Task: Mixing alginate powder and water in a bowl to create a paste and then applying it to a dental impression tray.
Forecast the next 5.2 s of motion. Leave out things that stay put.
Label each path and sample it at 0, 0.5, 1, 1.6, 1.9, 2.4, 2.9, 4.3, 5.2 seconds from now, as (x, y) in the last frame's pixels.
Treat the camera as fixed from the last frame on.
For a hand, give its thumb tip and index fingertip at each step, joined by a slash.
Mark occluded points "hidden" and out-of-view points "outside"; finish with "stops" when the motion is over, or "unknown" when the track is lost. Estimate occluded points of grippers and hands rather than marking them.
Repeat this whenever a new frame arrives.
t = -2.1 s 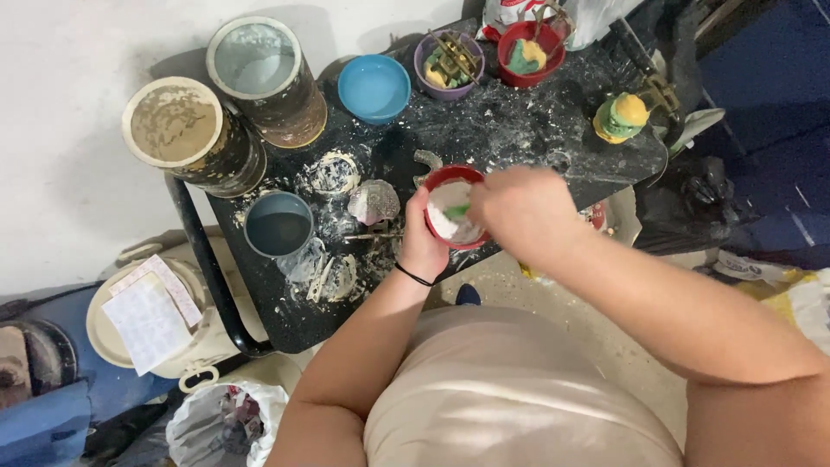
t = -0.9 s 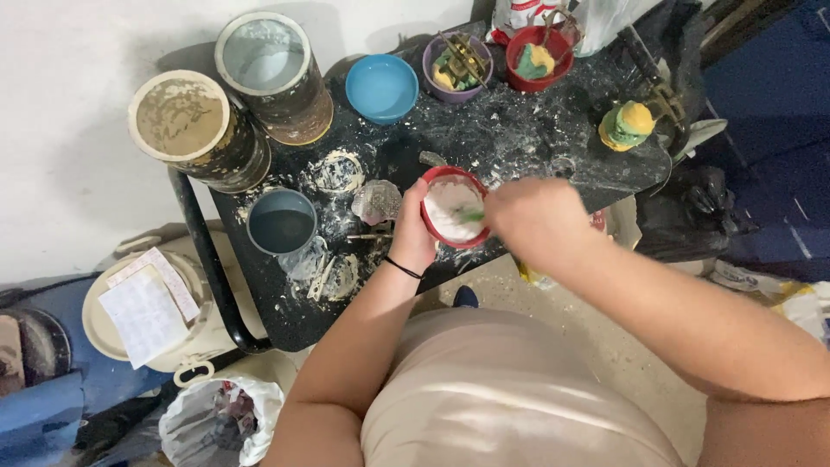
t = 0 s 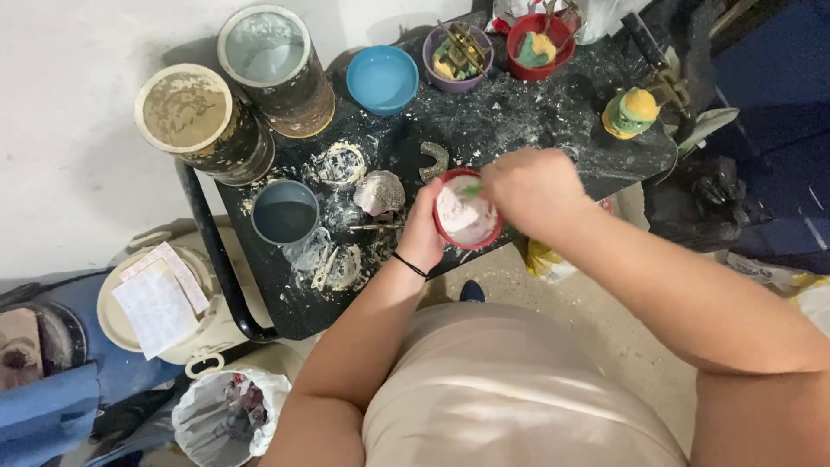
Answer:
red rubber mixing bowl: (468, 210) (458, 209) (470, 215) (457, 214) (468, 215) (452, 214) (443, 206) (505, 196) (486, 190)
green plastic spatula: (475, 191) (480, 223) (471, 213) (480, 222) (486, 197) (480, 204) (475, 198) (529, 169) (496, 242)
left hand: (443, 177)/(462, 179) (433, 174)/(452, 175) (455, 180)/(468, 182) (435, 178)/(451, 180) (451, 186)/(463, 182) (438, 197)/(446, 178) (429, 194)/(431, 168) (487, 176)/(477, 170) (477, 184)/(458, 159)
right hand: (496, 179)/(503, 189) (511, 215)/(510, 224) (501, 203)/(500, 218) (505, 225)/(515, 232) (497, 205)/(519, 199) (490, 218)/(518, 221) (489, 212)/(514, 214) (551, 181)/(550, 169) (497, 259)/(484, 232)

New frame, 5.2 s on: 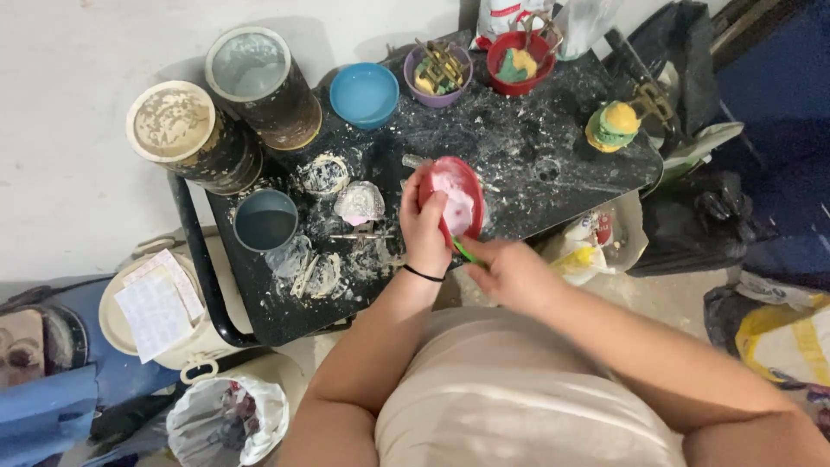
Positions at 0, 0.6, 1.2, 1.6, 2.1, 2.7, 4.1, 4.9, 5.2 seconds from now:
red rubber mixing bowl: (454, 198) (459, 205) (468, 213) (474, 205) (465, 198) (468, 209) (470, 220) (465, 214) (477, 216)
green plastic spatula: (464, 250) (484, 186) (501, 192) (505, 180) (494, 212) (500, 196) (507, 212) (468, 249) (508, 204)
left hand: (443, 192)/(428, 168) (448, 199)/(445, 164) (459, 228)/(453, 172) (469, 193)/(446, 179) (451, 193)/(432, 173) (456, 192)/(454, 167) (454, 208)/(439, 194) (457, 195)/(440, 181) (465, 199)/(467, 170)
right hand: (464, 267)/(454, 240) (500, 201)/(496, 182) (519, 200)/(515, 187) (526, 195)/(522, 176) (497, 226)/(497, 219) (523, 211)/(498, 191) (515, 232)/(516, 211) (476, 279)/(468, 250) (538, 214)/(513, 198)

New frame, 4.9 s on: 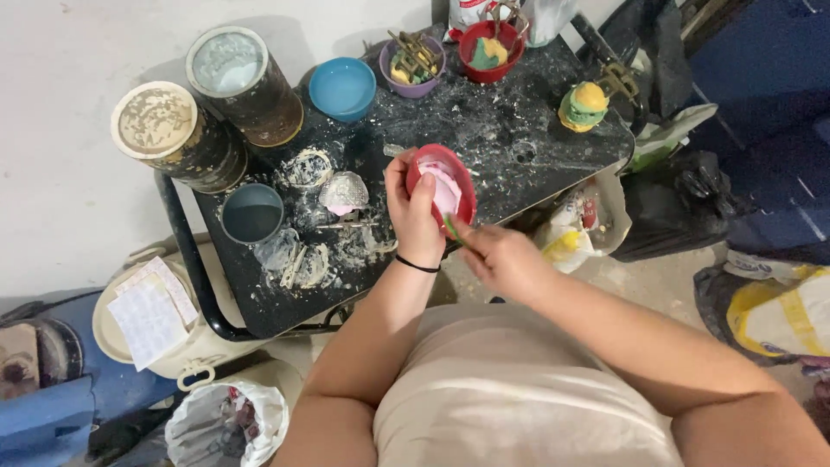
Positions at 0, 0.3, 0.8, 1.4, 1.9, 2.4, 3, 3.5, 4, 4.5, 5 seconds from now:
red rubber mixing bowl: (444, 189) (455, 190) (447, 186) (472, 195) (445, 188) (447, 177) (460, 190) (468, 185) (465, 181) (455, 173) (441, 174)
green plastic spatula: (450, 226) (485, 179) (488, 175) (497, 158) (456, 233) (458, 213) (488, 173) (509, 160) (507, 158) (490, 194) (522, 194)
left hand: (434, 171)/(418, 160) (442, 173)/(442, 147) (446, 182)/(442, 146) (456, 178)/(452, 161) (429, 184)/(409, 163) (444, 161)/(420, 144) (458, 181)/(458, 143) (472, 186)/(472, 145) (466, 173)/(446, 153) (435, 162)/(421, 154) (410, 149)/(419, 150)
right hand: (459, 254)/(450, 226) (514, 186)/(489, 172) (491, 188)/(492, 174) (517, 151)/(500, 145) (466, 242)/(457, 251) (472, 245)/(459, 212) (514, 182)/(500, 159) (517, 170)/(514, 157) (518, 171)/(512, 145) (493, 206)/(493, 199) (564, 202)/(540, 189)

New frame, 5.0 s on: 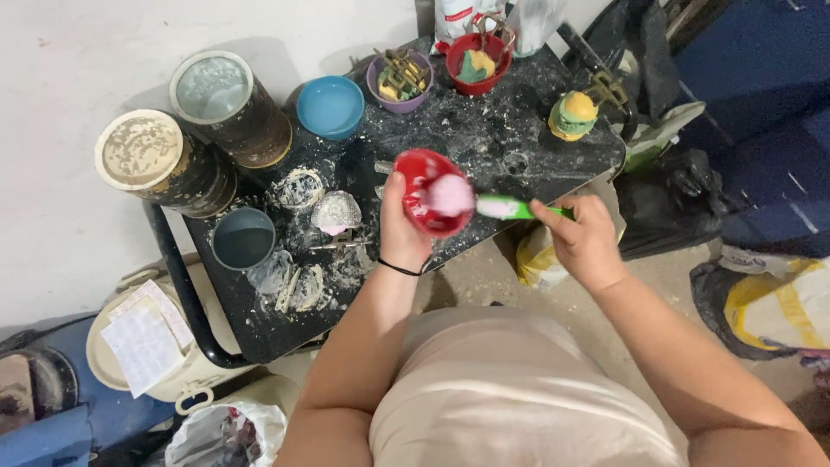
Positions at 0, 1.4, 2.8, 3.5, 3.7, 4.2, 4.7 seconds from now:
red rubber mixing bowl: (433, 193) (483, 201) (472, 179) (471, 179) (473, 178) (461, 186) (472, 203)
green plastic spatula: (516, 209) (498, 154) (470, 199) (481, 186) (507, 148) (466, 234) (536, 206)
left hand: (400, 170)/(410, 169) (469, 176)/(467, 162) (466, 160)/(467, 134) (466, 158)/(469, 133) (472, 168)/(472, 136) (425, 177)/(439, 147) (445, 188)/(454, 172)
right hand: (558, 215)/(534, 203) (507, 156)/(500, 148) (505, 220)/(494, 207) (519, 197)/(509, 192) (543, 154)/(532, 136) (477, 244)/(464, 244) (543, 215)/(534, 227)

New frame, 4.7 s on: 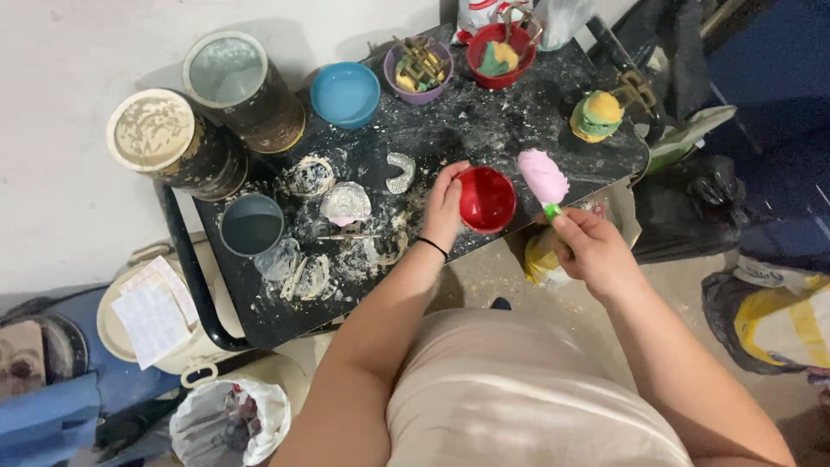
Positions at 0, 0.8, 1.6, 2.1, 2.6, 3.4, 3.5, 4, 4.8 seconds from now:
green plastic spatula: (550, 208) (555, 191) (553, 179) (548, 153) (553, 182) (546, 179) (547, 172) (552, 181) (538, 143)
U-shaped perforated metal impression tray: (403, 173) (466, 190) (495, 196) (486, 180) (506, 186) (493, 180) (495, 175) (500, 178) (486, 177)
left hand: (457, 182)/(467, 166) (458, 204)/(447, 157) (525, 230)/(478, 150) (508, 205)/(465, 126) (524, 224)/(487, 136) (518, 215)/(480, 138) (511, 214)/(476, 142) (515, 218)/(484, 146) (515, 212)/(483, 132)
right hand: (557, 217)/(547, 229) (532, 202)/(538, 199) (529, 186)/(540, 190) (585, 174)/(578, 129) (553, 209)/(561, 169) (550, 211)/(557, 172) (559, 203)/(568, 163) (551, 211)/(559, 173) (578, 178)/(569, 140)

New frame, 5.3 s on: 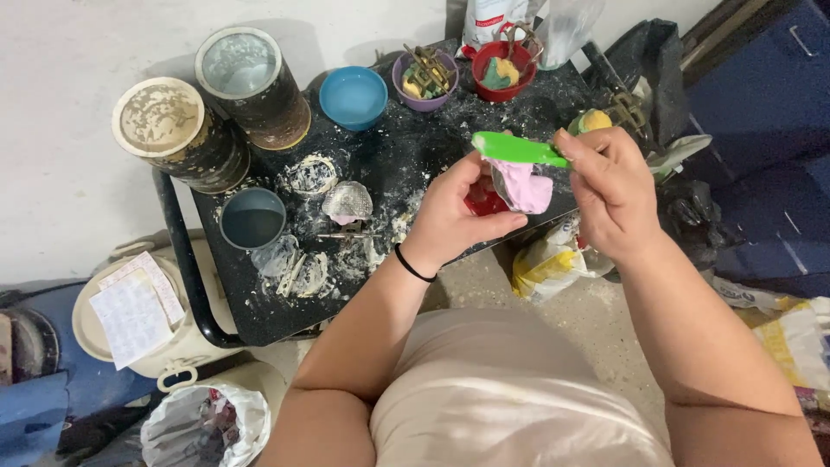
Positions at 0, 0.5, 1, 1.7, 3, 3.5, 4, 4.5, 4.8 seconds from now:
green plastic spatula: (524, 150) (510, 162) (545, 153) (552, 162) (545, 187) (569, 191) (549, 200) (519, 193) (544, 195)
U-shaped perforated metal impression tray: (516, 185) (518, 203) (515, 187) (489, 182) (485, 177) (475, 176) (495, 188) (471, 160) (454, 154)
left hand: (528, 225)/(509, 150) (528, 239)/(522, 168) (523, 236)/(513, 152) (499, 232)/(477, 145) (496, 225)/(480, 144) (483, 224)/(470, 142) (492, 225)/(490, 151) (491, 196)/(455, 131) (469, 187)/(435, 133)
right hand: (583, 169)/(564, 134) (573, 174)/(550, 149) (568, 184)/(566, 151) (593, 188)/(582, 162) (576, 209)/(582, 186) (590, 216)/(591, 194) (578, 206)/(563, 198) (540, 228)/(542, 204) (566, 227)/(567, 202)

